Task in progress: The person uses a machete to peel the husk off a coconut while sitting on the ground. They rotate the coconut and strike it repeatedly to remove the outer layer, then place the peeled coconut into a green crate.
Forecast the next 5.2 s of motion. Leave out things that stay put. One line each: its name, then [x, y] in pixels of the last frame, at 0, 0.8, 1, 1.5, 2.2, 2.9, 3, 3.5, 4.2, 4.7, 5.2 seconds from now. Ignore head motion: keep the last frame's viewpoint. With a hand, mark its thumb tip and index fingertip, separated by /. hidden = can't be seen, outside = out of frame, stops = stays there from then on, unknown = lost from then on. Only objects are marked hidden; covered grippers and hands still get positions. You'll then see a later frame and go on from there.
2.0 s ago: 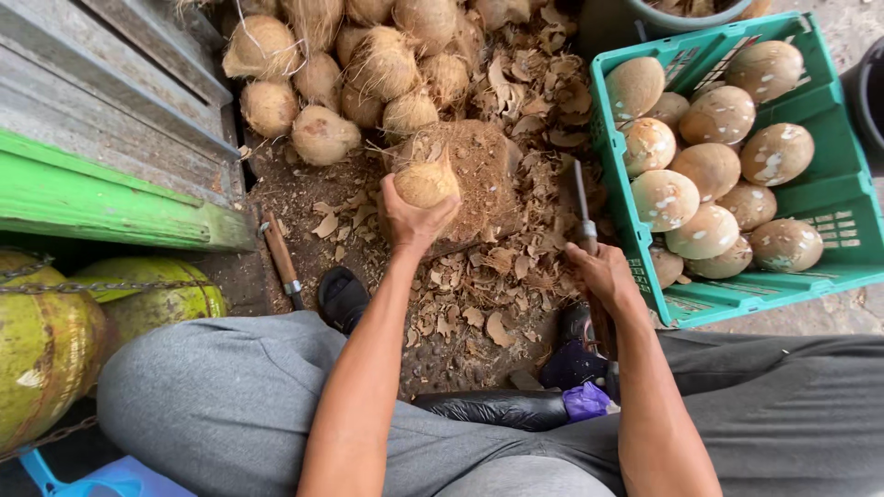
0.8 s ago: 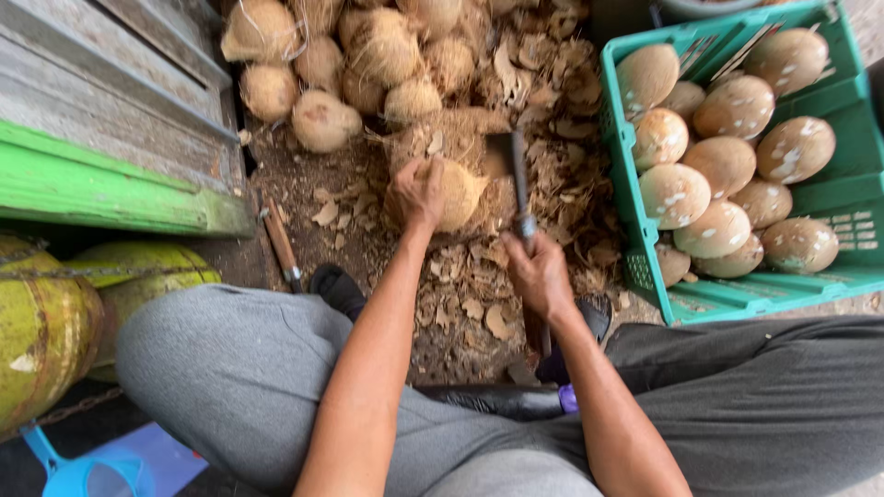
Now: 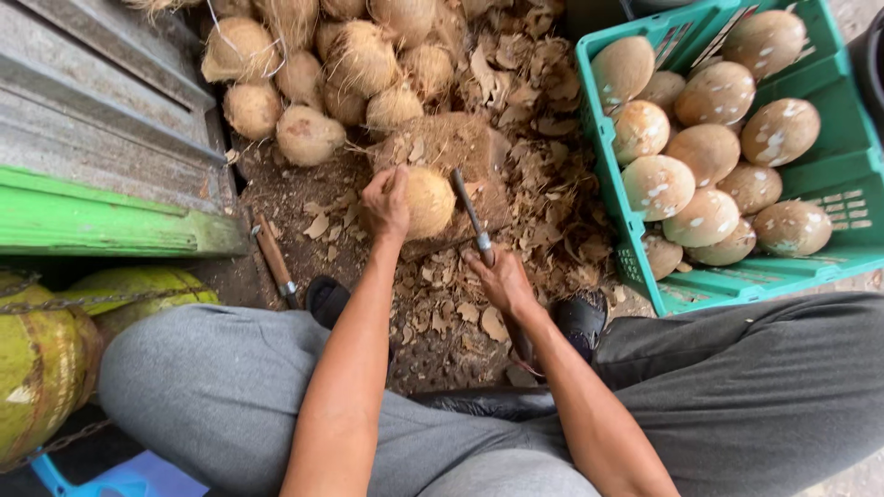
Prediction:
fibrous brown coconut: [421, 202] [430, 198] [429, 194] [432, 187] [420, 188] [421, 192] [423, 195] [430, 188] [416, 201] stops
wooden-handled machete: [485, 246] [513, 221] [519, 199] [529, 192] [480, 233] [487, 232] [493, 234] [523, 191] [479, 230] stops
tuft of coconut husk: hidden hidden hidden hidden hidden [492, 176] [492, 176] [492, 176] [492, 176] [492, 176] [492, 108]
left hand: [398, 161]/[405, 171] [419, 170]/[405, 160] [413, 166]/[404, 168] [407, 150]/[402, 168] [415, 162]/[400, 166] [426, 166]/[407, 165] [423, 171]/[405, 165] [430, 161]/[405, 162] [420, 189]/[402, 168] [410, 190]/[391, 171] [415, 184]/[395, 168]
right hand: [469, 252]/[480, 270] [488, 233]/[502, 251] [504, 216]/[510, 235] [501, 212]/[508, 237] [469, 240]/[468, 256] [478, 252]/[478, 254] [488, 256]/[484, 253] [494, 208]/[503, 234] [474, 249]/[478, 255] [488, 188]/[507, 158] [479, 130]/[483, 131]

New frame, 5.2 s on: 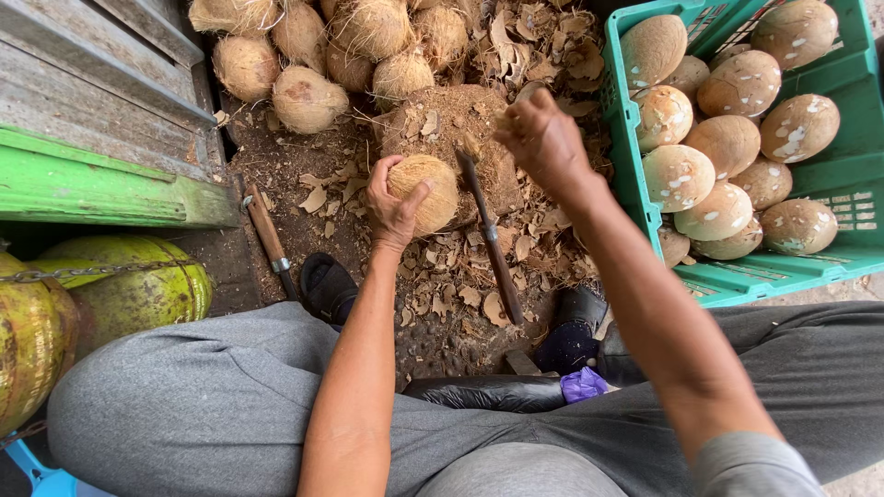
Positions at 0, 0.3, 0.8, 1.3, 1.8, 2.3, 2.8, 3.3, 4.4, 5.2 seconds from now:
fibrous brown coconut: [423, 192] [425, 188] [425, 190] [425, 179] [423, 173] [426, 187] [437, 183] [439, 180] [441, 184] [446, 187]
wooden-handled machete: [489, 232] [489, 232] [489, 232] [487, 235] [515, 228] [533, 233] [537, 240] [549, 230] [522, 227] [542, 233]
left hand: [428, 178]/[406, 157] [431, 175]/[408, 156] [432, 174]/[407, 155] [435, 167]/[397, 157] [445, 188]/[402, 141] [402, 155]/[400, 152] [407, 143]/[419, 171] [411, 144]/[416, 177] [418, 148]/[422, 169] [419, 143]/[429, 169]
right hand: [501, 123]/[505, 124] outside [530, 179]/[532, 164] [478, 262]/[494, 253] [497, 248]/[504, 236] [509, 249]/[521, 245] [512, 248]/[516, 250] [506, 243]/[514, 264] [494, 242]/[501, 263] [500, 232]/[509, 258]

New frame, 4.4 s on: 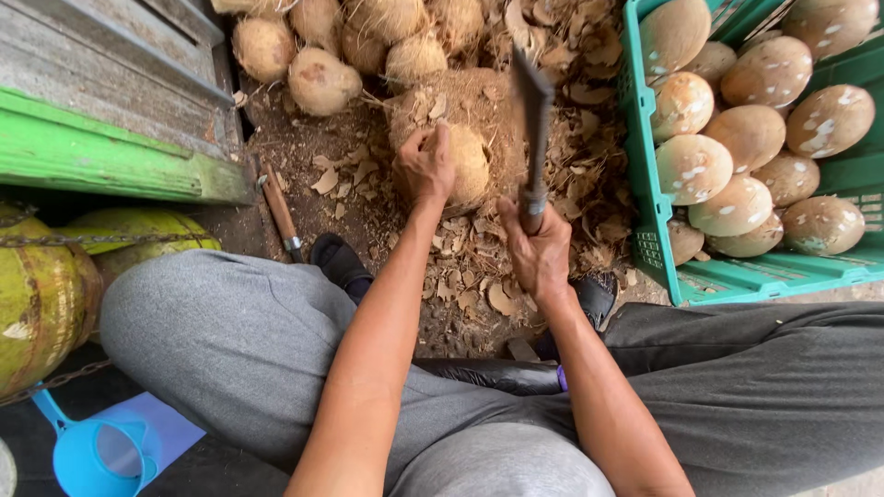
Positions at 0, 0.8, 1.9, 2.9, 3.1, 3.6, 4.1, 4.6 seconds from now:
wooden-handled machete: [533, 193] [550, 195] [515, 205] [535, 189] [511, 201] [528, 194] stops
left hand: [435, 131]/[437, 153] [436, 126]/[444, 153] [448, 130]/[440, 150] [440, 132]/[446, 144] [450, 127]/[454, 142] [443, 134]/[441, 139] [450, 128]/[441, 131] [450, 129]/[443, 131]

